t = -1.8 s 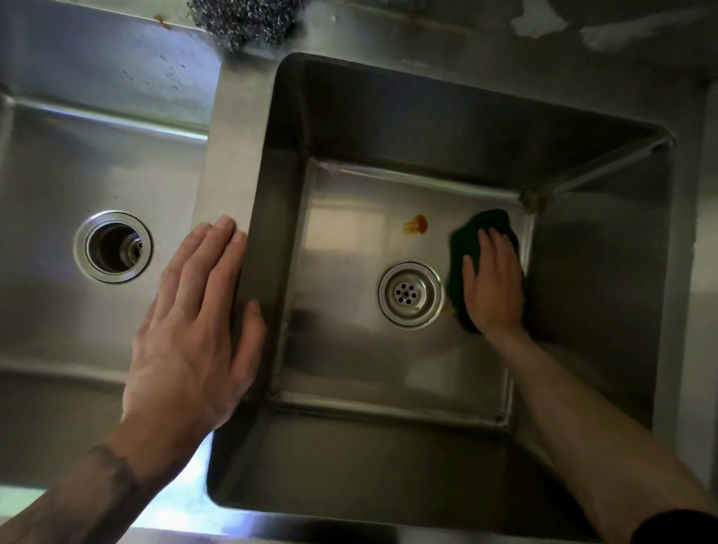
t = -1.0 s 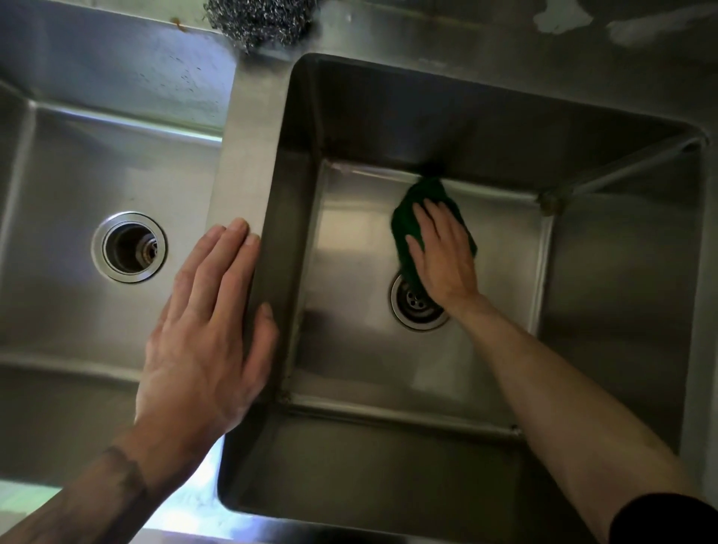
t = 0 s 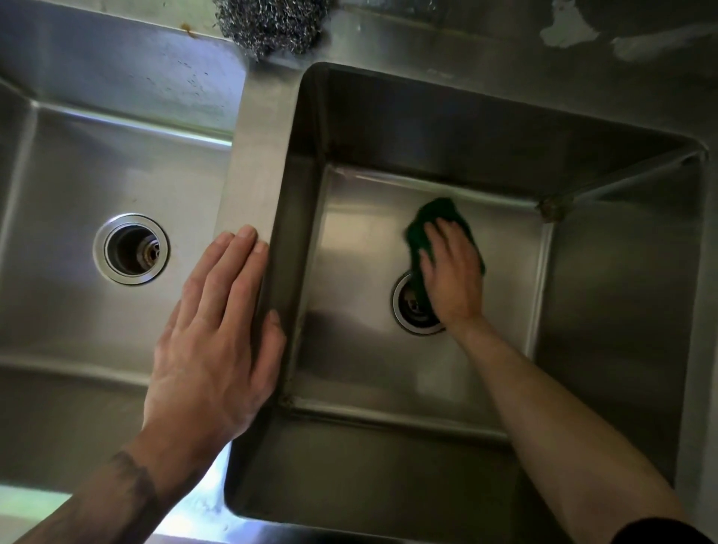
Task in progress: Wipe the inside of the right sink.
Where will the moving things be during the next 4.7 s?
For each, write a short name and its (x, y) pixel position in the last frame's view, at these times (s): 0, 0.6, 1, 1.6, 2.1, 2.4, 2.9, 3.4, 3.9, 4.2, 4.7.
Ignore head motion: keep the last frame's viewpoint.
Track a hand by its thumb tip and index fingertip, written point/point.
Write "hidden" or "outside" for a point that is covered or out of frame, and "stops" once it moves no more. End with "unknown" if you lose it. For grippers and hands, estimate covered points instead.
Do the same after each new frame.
dark green cleaning cloth: (441, 251) (458, 248) (425, 302) (420, 330) (417, 335) (441, 287) (394, 260) (399, 241) (318, 207) (310, 201) (311, 177)
right hand: (427, 249)/(434, 224) (449, 238)/(459, 215) (412, 307)/(416, 276) (412, 320)/(415, 301) (400, 318)/(410, 312) (451, 263)/(468, 243) (379, 251)/(408, 222) (396, 218)/(421, 203) (324, 166)/(332, 160) (323, 156)/(327, 147) (313, 135)/(323, 123)

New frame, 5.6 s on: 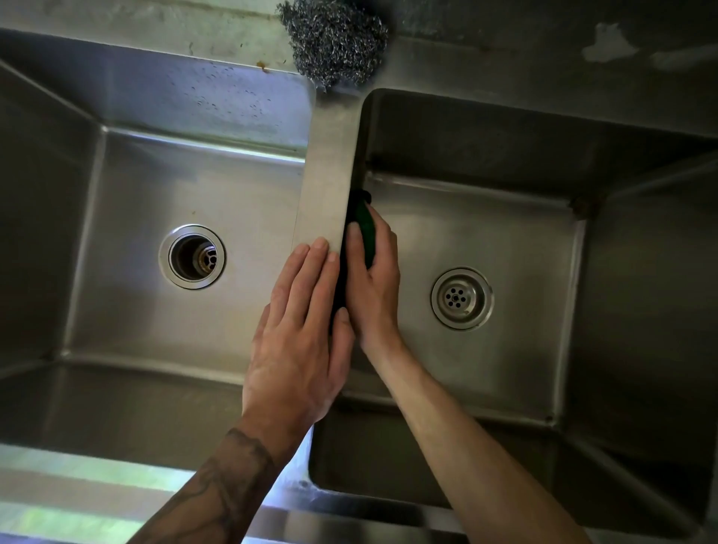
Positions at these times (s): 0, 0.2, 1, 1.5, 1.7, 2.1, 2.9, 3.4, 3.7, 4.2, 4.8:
dark green cleaning cloth: (357, 247) (356, 260) (351, 281) (345, 308) (346, 326) (344, 337) (342, 353) (342, 389) (345, 395) (366, 435) (392, 430)
left hand: (337, 305)/(325, 254) (335, 306)/(325, 254) (327, 319)/(323, 268) (313, 318)/(319, 269) (314, 316)/(319, 268) (315, 315)/(320, 267) (311, 319)/(319, 267) (311, 319)/(318, 268) (310, 318)/(318, 268) (307, 382)/(294, 335) (331, 458)/(283, 422)
right hand: (352, 227)/(360, 202) (355, 224)/(350, 216) (351, 250)/(352, 238) (345, 278)/(349, 264) (336, 299)/(343, 277) (335, 309)/(343, 286) (338, 323)/(341, 304) (324, 357)/(335, 332) (330, 365)/(340, 343) (336, 420)/(334, 413) (364, 418)/(354, 415)

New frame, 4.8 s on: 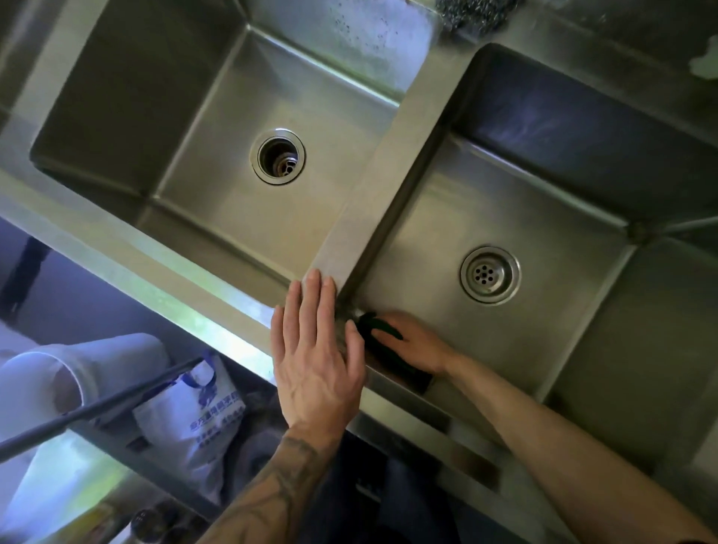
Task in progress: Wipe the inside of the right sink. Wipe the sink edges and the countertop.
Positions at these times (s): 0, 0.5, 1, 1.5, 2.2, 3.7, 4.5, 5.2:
dark green cleaning cloth: (389, 349) (412, 361) (414, 369) (430, 382) (453, 395) (509, 413) (459, 393) (405, 360)
right hand: (370, 328)/(362, 327) (397, 345)/(389, 337) (401, 355)/(389, 348) (420, 376)/(404, 363) (440, 382)/(426, 375) (488, 395)/(489, 391) (442, 378)/(436, 376) (386, 339)/(382, 336)

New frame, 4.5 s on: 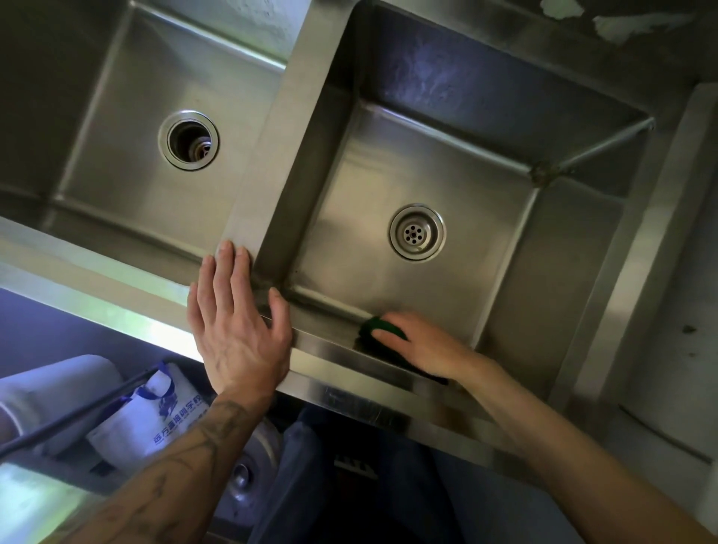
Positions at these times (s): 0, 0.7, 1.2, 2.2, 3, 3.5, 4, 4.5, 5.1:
dark green cleaning cloth: (394, 344) (340, 322) (422, 274) (483, 314) (515, 322) (509, 313) (523, 289) (567, 259) (546, 254)
left hand: (266, 289)/(231, 248) (270, 290)/(233, 250) (424, 292)/(428, 272) (497, 316)/(472, 309) (529, 314)/(508, 319) (526, 300)/(506, 305) (541, 277)/(520, 271) (580, 257)/(564, 242) (557, 244)/(543, 240)
right hand: (376, 332)/(373, 333) (317, 305)/(316, 304) (416, 262)/(419, 253) (626, 302)/(669, 280) (623, 300)/(661, 279) (625, 301)/(663, 279) (627, 301)/(664, 279) (623, 301)/(664, 281) (620, 301)/(663, 281)

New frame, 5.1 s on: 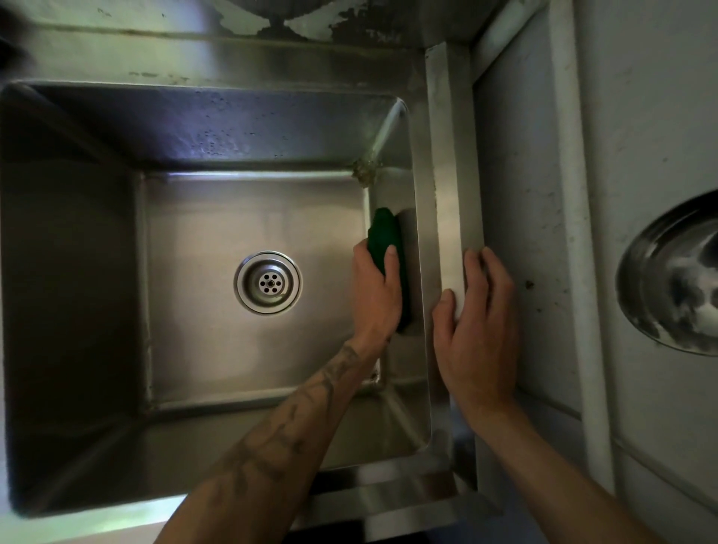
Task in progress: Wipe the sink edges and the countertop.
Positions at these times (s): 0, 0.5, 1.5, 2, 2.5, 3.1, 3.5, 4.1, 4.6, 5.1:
dark green cleaning cloth: (387, 258) (386, 246) (394, 183) (383, 163) (374, 191) (405, 133) (448, 105) (449, 189) (454, 244) (457, 297)
left hand: (389, 247)/(380, 244) (387, 230)/(382, 234) (393, 178)/(388, 174) (382, 156)/(375, 150) (374, 166)/(368, 172) (406, 125)/(402, 119) (502, 109)/(481, 81) (492, 203)/(480, 174) (492, 259)/(481, 230) (497, 314)/(487, 281)
right hand: (452, 291)/(479, 255) (451, 291)/(478, 255) (452, 292)/(478, 255) (450, 292)/(477, 255) (453, 291)/(478, 256) (449, 293)/(475, 255) (455, 299)/(479, 262) (482, 314)/(499, 294) (492, 387)/(501, 378) (511, 432)/(514, 420)

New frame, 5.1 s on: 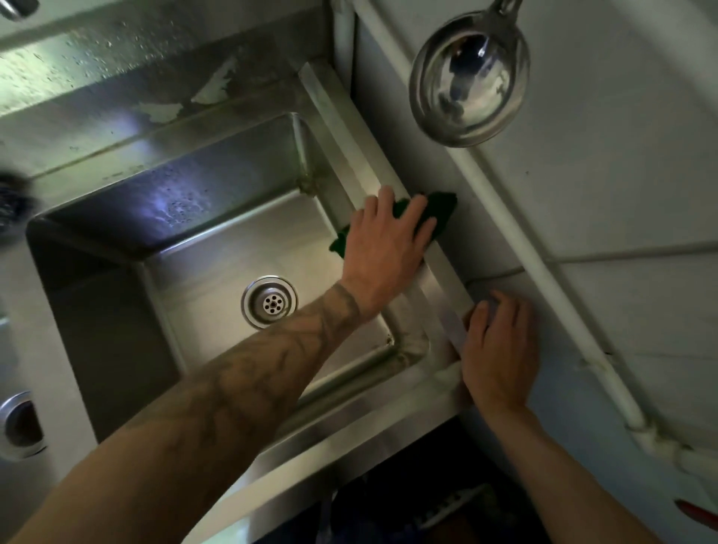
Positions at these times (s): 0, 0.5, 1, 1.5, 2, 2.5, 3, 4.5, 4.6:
dark green cleaning cloth: (395, 224) (420, 265) (445, 309) (430, 353) (410, 358) (422, 358) (416, 360) (124, 541) (117, 528)
left hand: (426, 219)/(412, 203) (450, 267)/(437, 246) (475, 320)/(464, 294) (351, 387)/(342, 360) (299, 421)/(294, 410) (300, 420)/(296, 414) (298, 424)/(292, 399) outside/(59, 524) outside
right hand: (487, 306)/(492, 301) (494, 319)/(496, 311) (514, 348)/(514, 331) (442, 357)/(459, 337) (428, 366)/(420, 338) (417, 375)/(440, 356) (405, 378)/(425, 363) outside/(123, 532) outside/(111, 523)

